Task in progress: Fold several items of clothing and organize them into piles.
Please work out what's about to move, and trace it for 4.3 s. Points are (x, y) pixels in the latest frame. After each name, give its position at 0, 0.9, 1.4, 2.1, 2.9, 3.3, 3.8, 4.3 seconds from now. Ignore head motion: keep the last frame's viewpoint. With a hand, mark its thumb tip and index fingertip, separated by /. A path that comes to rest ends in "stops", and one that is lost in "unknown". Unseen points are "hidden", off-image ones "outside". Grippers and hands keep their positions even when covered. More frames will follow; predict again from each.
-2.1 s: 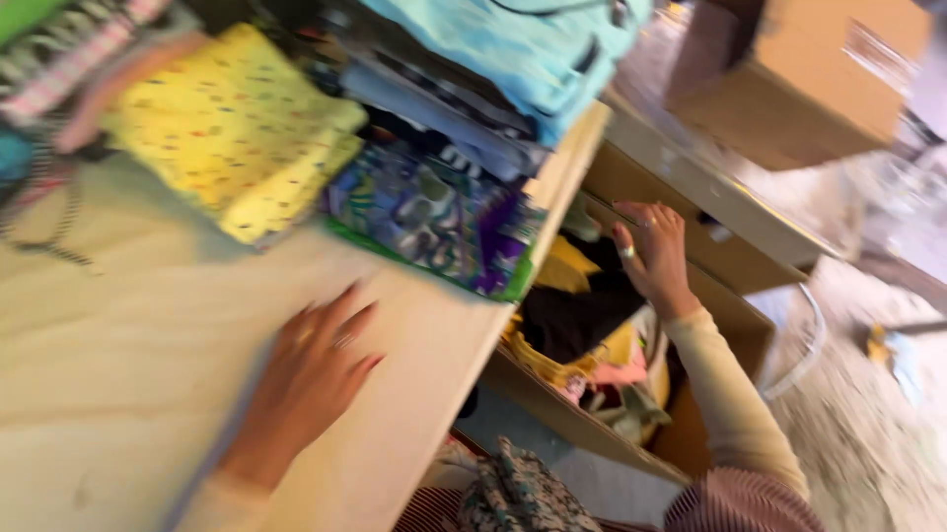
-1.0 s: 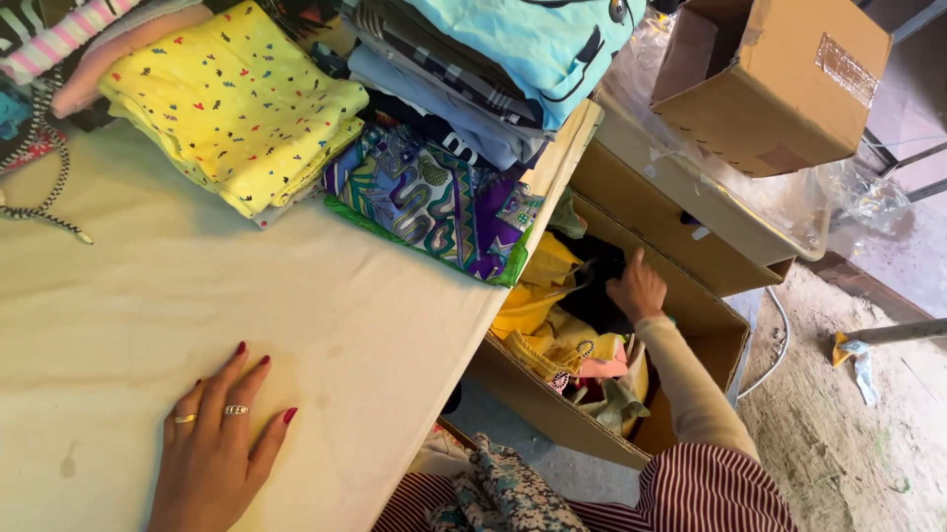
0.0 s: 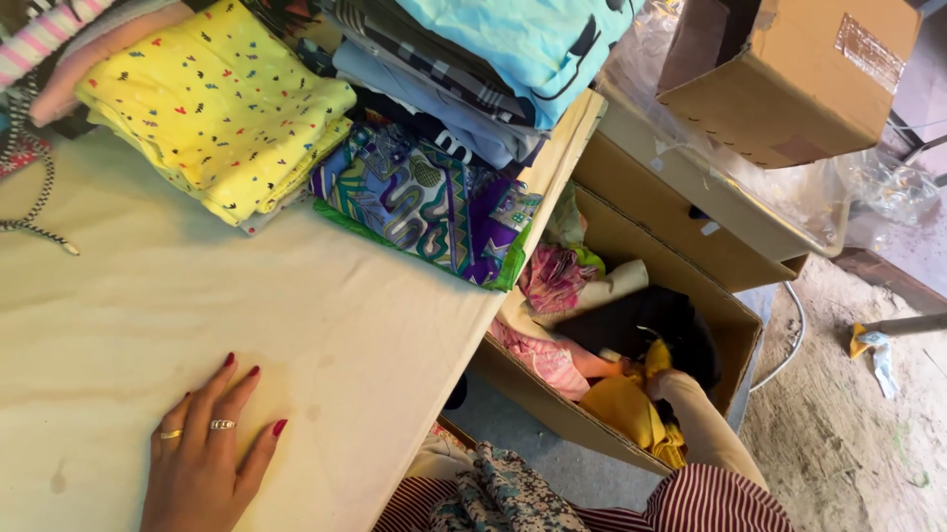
pink and white striped top: (540, 358) (550, 354) (557, 416) (170, 392) outside (427, 467) outside outside
left hand: (275, 426)/(251, 374) (274, 425)/(248, 371) outside/(155, 437) outside outside unknown
right hand: (598, 360)/(604, 355) (565, 346)/(560, 333) (649, 454)/(596, 425) outside (438, 337)/(394, 338) (567, 276)/(486, 223) (147, 478)/(97, 416) (151, 505)/(102, 455)

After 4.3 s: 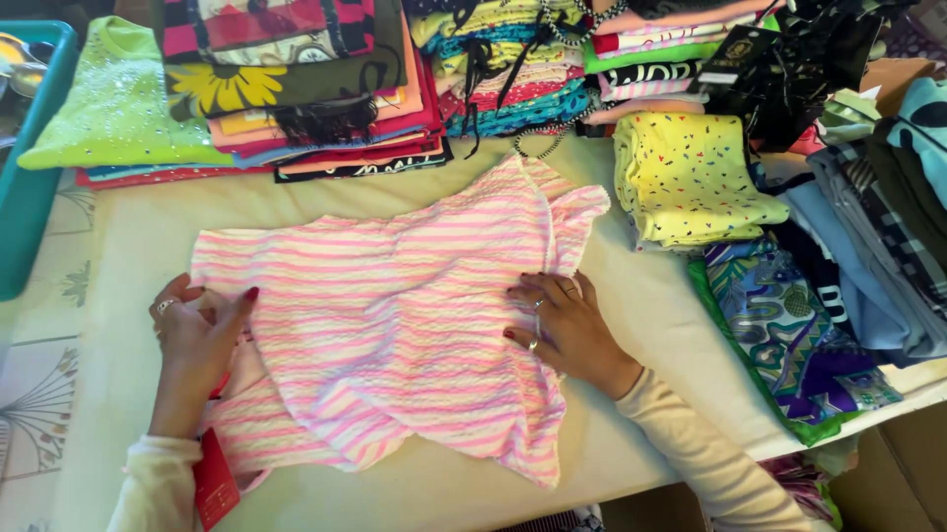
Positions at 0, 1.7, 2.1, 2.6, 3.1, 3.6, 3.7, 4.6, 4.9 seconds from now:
pink and white striped top: (400, 328) (244, 175) (341, 337) (384, 350) (419, 337) (408, 332) (403, 327) (394, 322) (401, 316)
right hand: (507, 337)/(510, 295) (541, 25)/outside (583, 235)/(572, 239) (603, 238)/(608, 203) (588, 228)/(595, 222) (560, 236)/(575, 197) (532, 267)/(541, 215) (496, 416)/(482, 397) (514, 414)/(504, 406)

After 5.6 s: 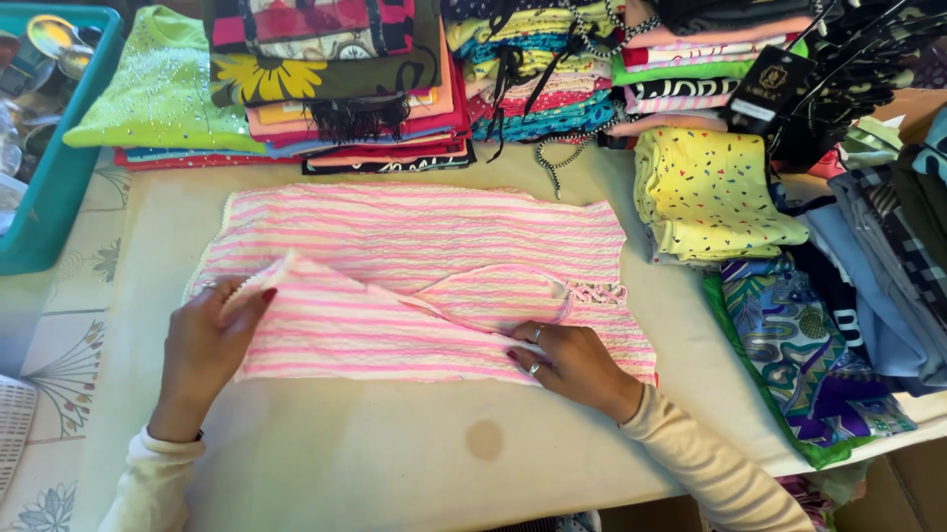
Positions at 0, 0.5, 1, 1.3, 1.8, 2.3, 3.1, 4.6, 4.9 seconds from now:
pink and white striped top: (422, 288) (424, 282) (394, 285) (392, 287) (402, 282) (408, 284) (389, 293) (412, 288) (417, 283)
left hand: (275, 301)/(261, 286) (325, 300)/(299, 252) (344, 331)/(333, 280) (316, 305)/(272, 258) (309, 298)/(281, 259) (374, 347)/(367, 288) (554, 417)/(589, 347) (323, 297)/(310, 260) (426, 344)/(429, 289)
right hand: (513, 355)/(509, 335) (546, 338)/(548, 312) (586, 411)/(583, 371) (594, 377)/(593, 361) (602, 351)/(622, 328) (608, 348)/(610, 324) (607, 342)/(605, 323) (483, 345)/(460, 310) (492, 327)/(485, 290)

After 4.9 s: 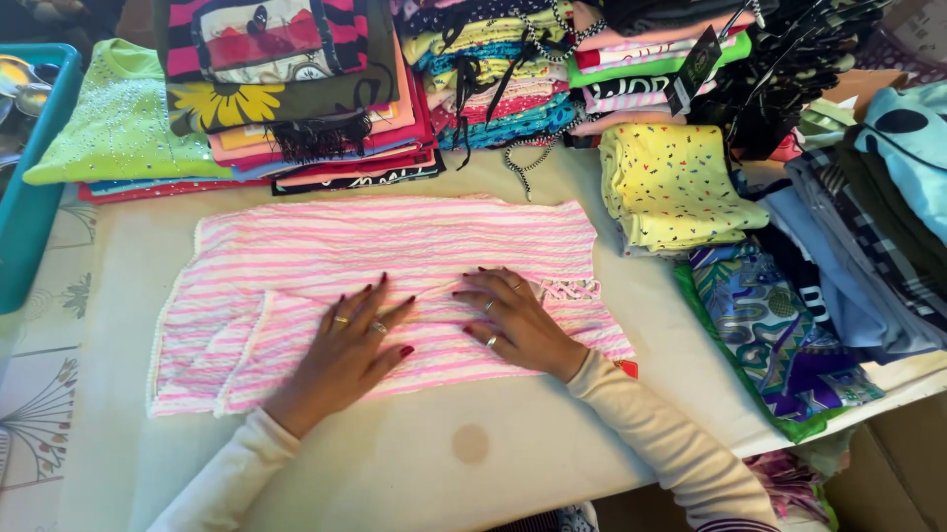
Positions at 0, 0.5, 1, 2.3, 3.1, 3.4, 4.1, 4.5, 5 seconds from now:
pink and white striped top: (392, 296) (396, 302) (396, 307) (394, 317) (415, 315) (406, 317) (394, 316) stops
left hand: (406, 355)/(405, 301) (371, 291)/(330, 249) (354, 231)/(341, 200) (269, 256)/(270, 236) (286, 272)/(272, 240) (288, 325)/(275, 310) (263, 337)/(272, 315) (280, 359)/(275, 340) (285, 330)/(273, 340)
right hand: (468, 333)/(458, 298) (557, 247)/(548, 230) (488, 201)/(500, 190) (543, 264)/(535, 244) (547, 264)/(540, 249) (547, 262)/(540, 247) (549, 259)/(541, 245) (552, 262)/(542, 246) (533, 250)/(543, 249)

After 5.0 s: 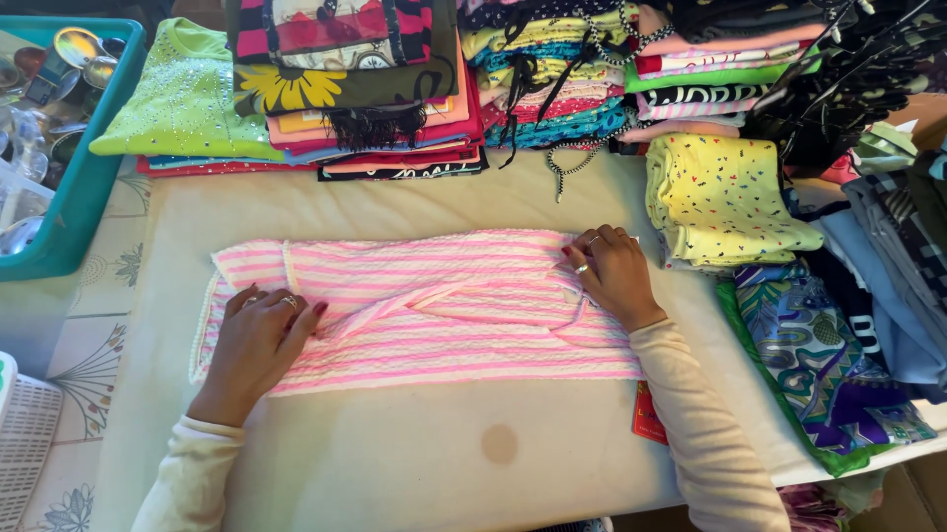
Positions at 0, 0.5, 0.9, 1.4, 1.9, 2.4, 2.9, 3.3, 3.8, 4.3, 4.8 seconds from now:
pink and white striped top: (422, 310) (418, 309) (416, 311) (418, 310) (417, 312) (423, 313) (429, 314) (423, 314) (429, 310) (411, 313) (401, 318)
left hand: (318, 314)/(306, 322) (332, 340)/(352, 274) (357, 334)/(343, 334) (372, 341)/(367, 281) (344, 317)/(344, 294) (312, 326)/(249, 268) (315, 326)/(246, 322) (310, 326)/(259, 306) (386, 359)/(384, 314) (523, 311)/(521, 272) (556, 281)/(555, 254)
right hand: (569, 253)/(579, 253) (573, 257)/(584, 254) (573, 254)/(584, 252) (573, 254)/(585, 226) (568, 257)/(575, 227) (547, 264)/(562, 210) (506, 313)/(501, 254) (533, 286)/(536, 238) (585, 250)/(583, 239) (602, 251)/(609, 231) (604, 253)/(614, 236)

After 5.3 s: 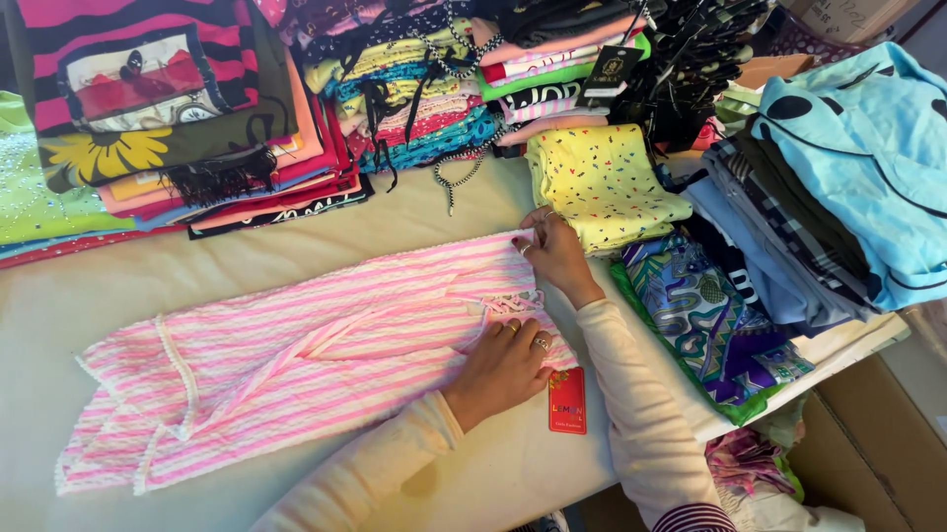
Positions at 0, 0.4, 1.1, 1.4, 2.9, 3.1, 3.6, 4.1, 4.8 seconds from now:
pink and white striped top: (326, 355) (333, 345) (294, 366) (285, 376) (411, 354) (412, 356) (415, 362) (420, 351) (420, 352)
left hand: (547, 375)/(544, 344) (552, 375)/(554, 356) (390, 389)/(394, 362) (149, 445)/(172, 427) (313, 397)/(319, 424) (361, 382)/(356, 384) (366, 380)/(305, 316) (378, 384)/(366, 324) (379, 383)/(363, 322)
right hand: (517, 245)/(528, 229) (526, 238)/(528, 229) (336, 241)/(335, 227) (163, 300)/(161, 291) (457, 301)/(465, 310) (453, 300)/(457, 278) (469, 331)/(443, 281) (466, 325)/(446, 273) (467, 330)/(439, 279)

